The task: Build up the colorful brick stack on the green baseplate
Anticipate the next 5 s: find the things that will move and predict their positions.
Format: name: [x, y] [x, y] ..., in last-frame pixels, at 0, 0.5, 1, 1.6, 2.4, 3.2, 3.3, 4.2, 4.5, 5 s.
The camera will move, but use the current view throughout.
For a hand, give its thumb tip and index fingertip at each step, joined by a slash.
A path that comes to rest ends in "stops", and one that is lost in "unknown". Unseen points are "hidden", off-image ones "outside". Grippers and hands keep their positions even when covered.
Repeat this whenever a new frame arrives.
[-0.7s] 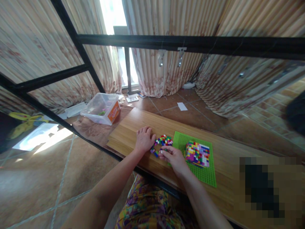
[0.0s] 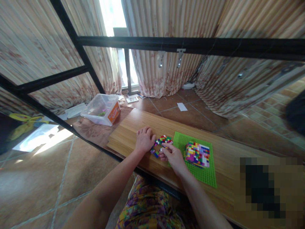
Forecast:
white brick: [162, 150] [185, 157] [206, 157] [205, 156] hidden hidden hidden hidden hidden hidden
right hand: [161, 148]/[161, 145] [188, 159]/[185, 155] [208, 157]/[205, 155] [204, 154]/[206, 154] [201, 162]/[201, 160] [160, 150]/[157, 152] [160, 150]/[157, 153] [214, 161]/[213, 159] [210, 157]/[209, 156] [209, 157]/[209, 155]

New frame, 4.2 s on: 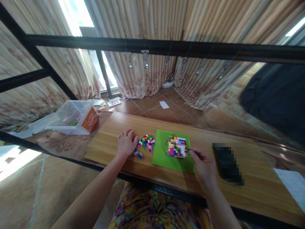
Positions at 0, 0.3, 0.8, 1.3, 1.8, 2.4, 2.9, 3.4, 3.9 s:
small lilac brick: hidden hidden hidden hidden hidden hidden hidden [173, 152] [178, 146]
right hand: [190, 151]/[190, 149] [187, 148]/[187, 147] [186, 149]/[186, 147] [187, 148]/[187, 146] [185, 146]/[187, 147] [162, 153]/[160, 151] [145, 148]/[142, 150] [174, 154]/[171, 152] [179, 149]/[177, 147]

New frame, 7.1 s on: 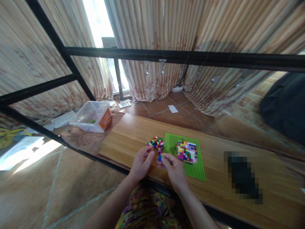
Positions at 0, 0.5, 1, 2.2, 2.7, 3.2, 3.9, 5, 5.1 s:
blue, green and purple brick strip: [160, 158] [154, 156] [153, 153] hidden hidden hidden hidden hidden hidden
magenta brick piece: hidden hidden [160, 152] [157, 167] [155, 155] [161, 150] hidden hidden hidden
left hand: [152, 151]/[153, 147] [153, 159]/[155, 160] [151, 157]/[152, 154] [157, 168]/[161, 168] [152, 159]/[156, 158] [149, 155]/[150, 151] [146, 154]/[147, 153] [152, 158]/[154, 160] [152, 158]/[155, 160]
right hand: [161, 157]/[159, 157] [157, 157]/[154, 158] [162, 152]/[160, 151] [158, 167]/[155, 166] [157, 156]/[155, 156] [163, 151]/[159, 149] [158, 154]/[154, 154] [153, 156]/[151, 155] [154, 156]/[152, 156]

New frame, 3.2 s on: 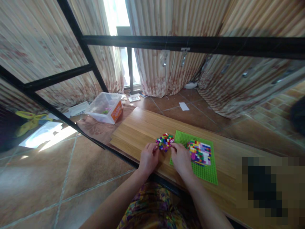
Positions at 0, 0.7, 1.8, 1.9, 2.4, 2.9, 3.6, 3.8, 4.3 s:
purple brick piece: hidden [155, 147] [161, 151] [161, 151] [157, 146] hidden hidden hidden hidden
left hand: [158, 150]/[159, 147] [155, 148]/[156, 148] [161, 153]/[163, 155] [161, 153]/[163, 155] [157, 147]/[157, 150] [155, 145]/[161, 136] [162, 144]/[167, 143] [162, 143]/[164, 143] [158, 142]/[163, 142]
right hand: [172, 148]/[168, 145] [167, 150]/[163, 150] [163, 152]/[160, 151] [163, 152]/[161, 151] [170, 149]/[167, 147] [167, 140]/[165, 138] [165, 143]/[162, 143] stops

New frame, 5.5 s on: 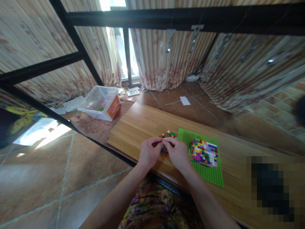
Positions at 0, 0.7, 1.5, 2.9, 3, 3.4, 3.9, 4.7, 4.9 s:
left hand: [163, 143]/[165, 141] [156, 144]/[161, 143] [157, 145]/[161, 143] [165, 141]/[163, 143] [164, 141]/[162, 142] [166, 141]/[164, 142] [163, 142]/[163, 142] [162, 140]/[165, 139] [163, 137]/[164, 136]
right hand: [163, 141]/[160, 142] [172, 140]/[168, 138] [170, 147]/[168, 143] [168, 141]/[166, 143] [168, 141]/[167, 143] [167, 139]/[164, 141] [166, 141]/[165, 144] [168, 131]/[167, 133] [167, 129]/[166, 130]

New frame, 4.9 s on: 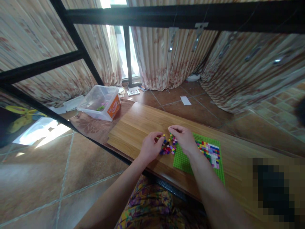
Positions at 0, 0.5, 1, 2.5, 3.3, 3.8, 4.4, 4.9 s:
white and orange brick piece: [169, 129] [168, 138] [171, 141] hidden hidden hidden hidden hidden
small green brick: hidden hidden hidden hidden [174, 135] [174, 135] [190, 149] [222, 166]
left hand: [164, 138]/[165, 136] [173, 142]/[170, 143] [167, 144]/[171, 143] [166, 137]/[170, 139] [153, 131]/[158, 130] [148, 129]/[151, 129] stops
right hand: [168, 129]/[167, 131] [170, 138]/[167, 139] [172, 140]/[170, 139] [174, 141]/[171, 141] [182, 143]/[176, 139] [174, 134]/[173, 136] [190, 150]/[186, 147] [226, 169]/[220, 162]

